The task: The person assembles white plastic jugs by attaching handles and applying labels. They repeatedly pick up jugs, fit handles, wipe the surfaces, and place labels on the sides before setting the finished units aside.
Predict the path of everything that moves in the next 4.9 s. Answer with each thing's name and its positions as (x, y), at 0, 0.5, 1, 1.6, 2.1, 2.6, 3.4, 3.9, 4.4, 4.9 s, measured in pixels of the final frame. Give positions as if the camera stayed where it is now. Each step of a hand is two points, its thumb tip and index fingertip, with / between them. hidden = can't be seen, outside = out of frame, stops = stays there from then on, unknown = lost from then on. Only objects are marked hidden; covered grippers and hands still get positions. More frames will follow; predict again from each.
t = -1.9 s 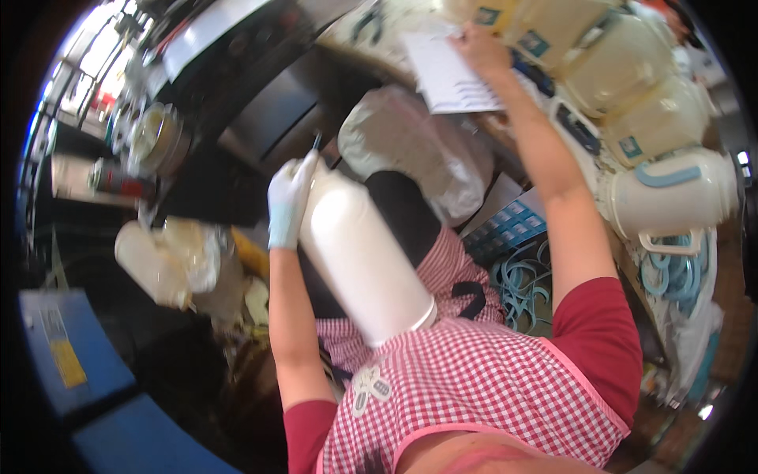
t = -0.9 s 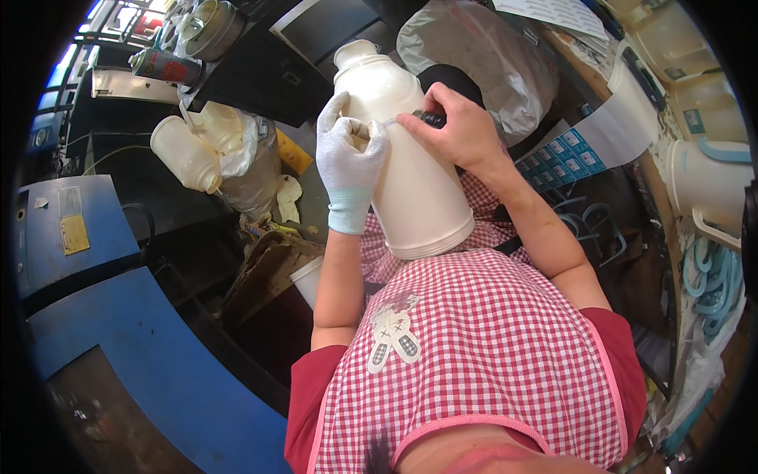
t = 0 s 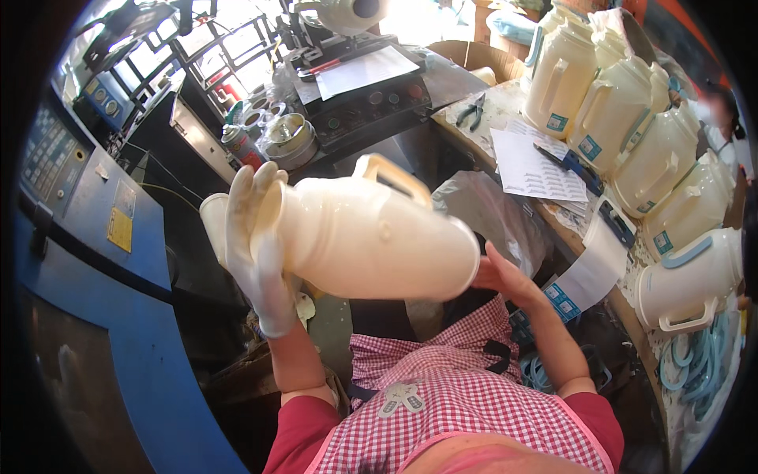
white plastic jug: (361, 237) (355, 187) (317, 142) (318, 74) (367, 1) (354, 9) stops
white plastic jug: (349, 12) (349, 12) (349, 12) (531, 162) (462, 264) (426, 231) (429, 272) (407, 267) (424, 284) (411, 304)
left hand: (287, 223)/(259, 169) (320, 295)/(354, 270) (293, 226)/(320, 206) (293, 125)/(325, 114) outside outside (388, 40)/(374, 27) (403, 161)/(381, 175) (401, 276)/(406, 262) (361, 219)/(404, 225)
right hand: (492, 235)/(470, 258) (363, 38)/(378, 21) (400, 21)/outside (640, 191)/(648, 154) (454, 188)/(455, 172) (410, 147)/(413, 122) (409, 166)/(416, 145) (652, 327)/(646, 330) (694, 373)/(704, 369) (502, 237)/(490, 228)

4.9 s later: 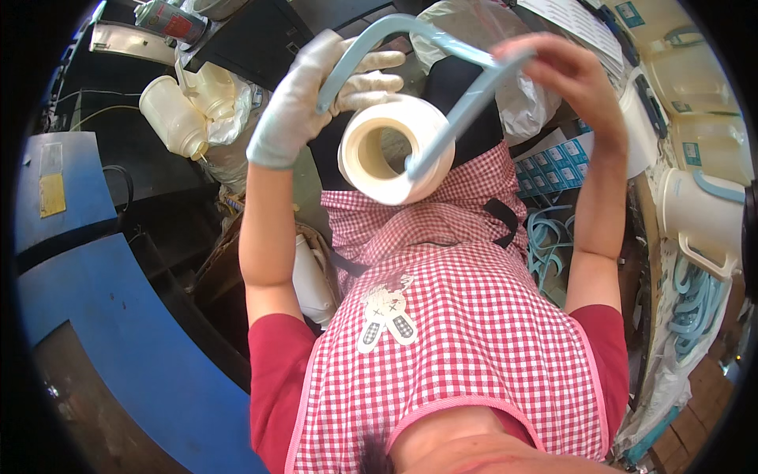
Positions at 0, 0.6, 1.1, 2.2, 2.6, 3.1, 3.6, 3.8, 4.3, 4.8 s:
white plastic jug: (397, 148) (393, 158) (428, 146) (677, 133) (677, 83) hidden hidden hidden hidden hidden
white plastic jug: (311, 282) (311, 282) (311, 282) (311, 282) (311, 282) (309, 284) (315, 287) (245, 251) (456, 115) (475, 154)
light blue plastic handle: (432, 41) (378, 51) (382, 60) (681, 80) hidden hidden hidden hidden hidden hidden
left hand: (312, 36)/(381, 43) (313, 110)/(317, 91) (327, 91)/(350, 75) (249, 99)/(297, 79) (259, 157)/(281, 150) (300, 265)/(285, 252) (302, 272)/(295, 262) (274, 258)/(267, 256) (301, 200)/(312, 181) (464, 73)/(465, 34)
right hand: (529, 67)/(510, 53) (436, 54)/(434, 69) (451, 52)/(464, 76) (719, 187)/(725, 182) (700, 82)/(709, 95) (688, 226)/(707, 271) (702, 139)/(716, 165) (634, 110)/(627, 100) (539, 74)/outside (451, 130)/(491, 87)

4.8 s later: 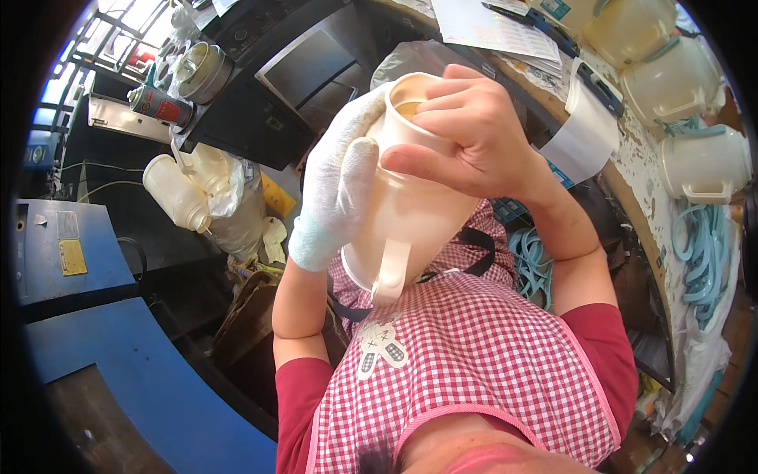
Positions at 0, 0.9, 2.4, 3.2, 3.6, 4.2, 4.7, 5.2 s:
white plastic jug: (409, 196) (286, 223) (262, 215) (284, 222) (289, 220) (258, 250) (364, 200) (394, 215)
left hand: (380, 133)/(389, 93) (224, 248)/(229, 232) (240, 234)/(211, 226) (331, 223)/(283, 190) (340, 228)/(294, 191) (300, 222)/(264, 182) (309, 100)/(318, 103) (344, 127)/(346, 112)
right hand: (385, 180)/(416, 134) (341, 217)/(338, 211) (432, 123)/(434, 121) (332, 227)/(296, 196) (326, 234)/(304, 227) (507, 197)/(509, 198) (564, 194)/(571, 190) (569, 202)/(576, 203)

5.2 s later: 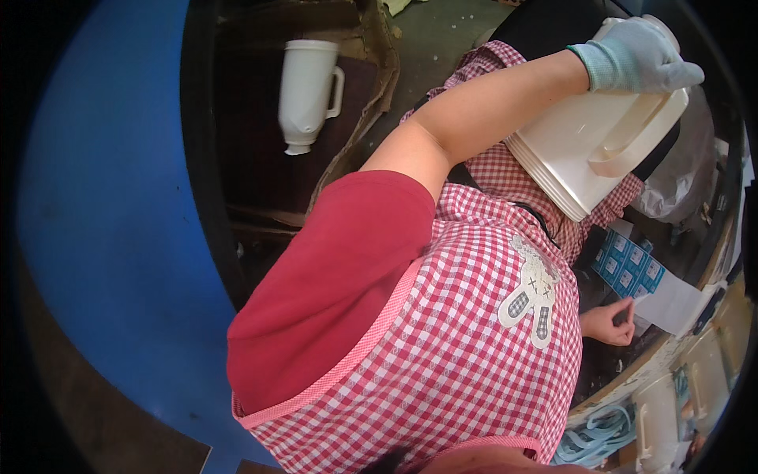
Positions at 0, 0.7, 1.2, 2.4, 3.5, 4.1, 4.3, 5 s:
white plastic jug: (592, 130) (616, 126) (616, 126) (605, 110) (565, 80) (599, 69) (573, 80) (604, 99)
white plastic jug: (308, 95) (344, 112) (332, 138) (443, 91) stops
black utility knife: hidden hidden hidden hidden hidden (740, 223) (738, 222) (691, 145)
blue barcode label: hidden (702, 269) (743, 211) (603, 185) (549, 152) hidden hidden hidden
left hand: (686, 75)/(689, 71) (345, 74)/(351, 66) (348, 177)/(352, 169) (615, 132)/(618, 60) outside unknown
right hand: (630, 298)/(630, 305) (705, 287)/(710, 290) (736, 243)/(744, 238) (617, 190)/(621, 178) (737, 257)/(735, 252) (736, 208)/(735, 210) (734, 209)/(733, 216) (673, 114)/(672, 121)

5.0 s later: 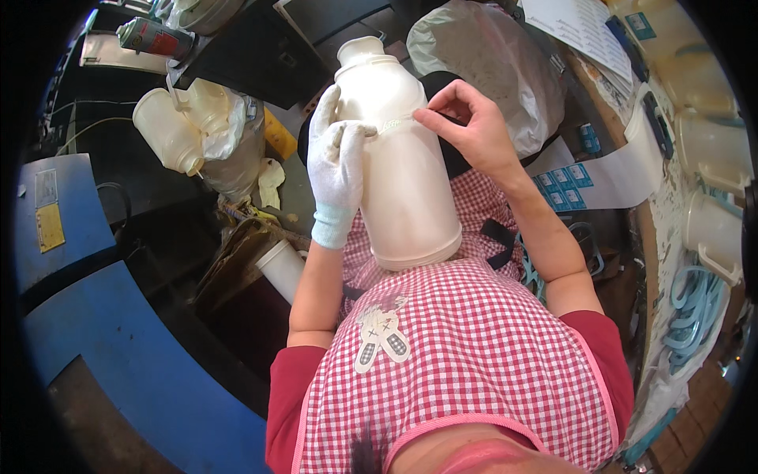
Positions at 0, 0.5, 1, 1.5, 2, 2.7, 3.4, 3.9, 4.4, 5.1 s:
white plastic jug: hidden hidden hidden hidden hidden hidden (410, 91) (375, 32) (385, 23) (434, 133)
white plastic jug: (397, 160) (398, 159) (376, 159) (364, 162) (358, 58) outside hidden hidden hidden hidden
black utility knife: (450, 116) (431, 129) (556, 28) (600, 34) stops
small logo sticker: (394, 123) (390, 130) (353, 133) (317, 177) hidden hidden hidden hidden hidden hidden
left hand: (364, 130)/(367, 132) (375, 136)/(360, 140) (295, 117)/(286, 100) (255, 45)/(278, 33) (275, 203)/(310, 153) (165, 94)/(231, 50) unknown
right hand: (418, 117)/(432, 111) (404, 130)/(426, 121) (525, 23)/(547, 22) (514, 96)/(512, 123) outside unknown

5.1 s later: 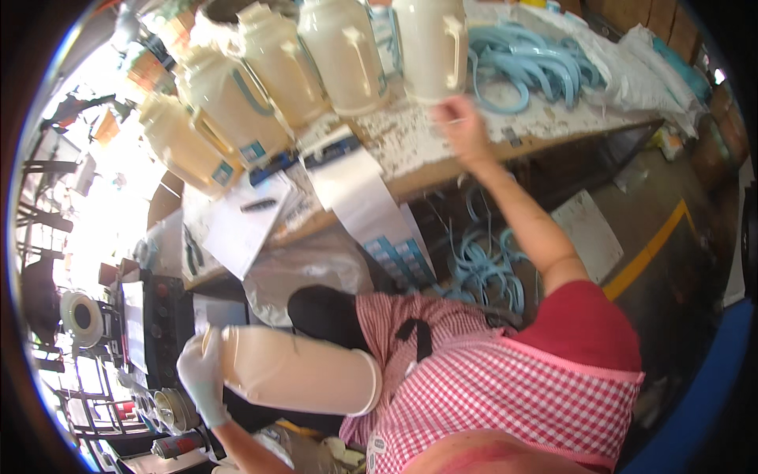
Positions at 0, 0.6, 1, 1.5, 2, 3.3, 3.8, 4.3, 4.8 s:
white plastic jug: (296, 371) (306, 393) (292, 407) (290, 412) (307, 379) (380, 105) hidden hidden hidden
light blue plastic handle: hidden (377, 159) (216, 354) (236, 387) (250, 370) (332, 107) hidden hidden hidden
left hand: (216, 334)/(216, 348) (286, 407)/(249, 380) (238, 411)/(227, 389) (260, 432)/(255, 413) (263, 405)/(259, 390) outside (268, 453)/(237, 462) (315, 414)/(321, 417) unknown
right hand: (421, 123)/(429, 118) (415, 173)/(407, 155) (245, 316)/(230, 319) (245, 350)/(248, 360) (249, 331)/(251, 346) (433, 92)/(477, 13) (234, 412)/(223, 408) unknown

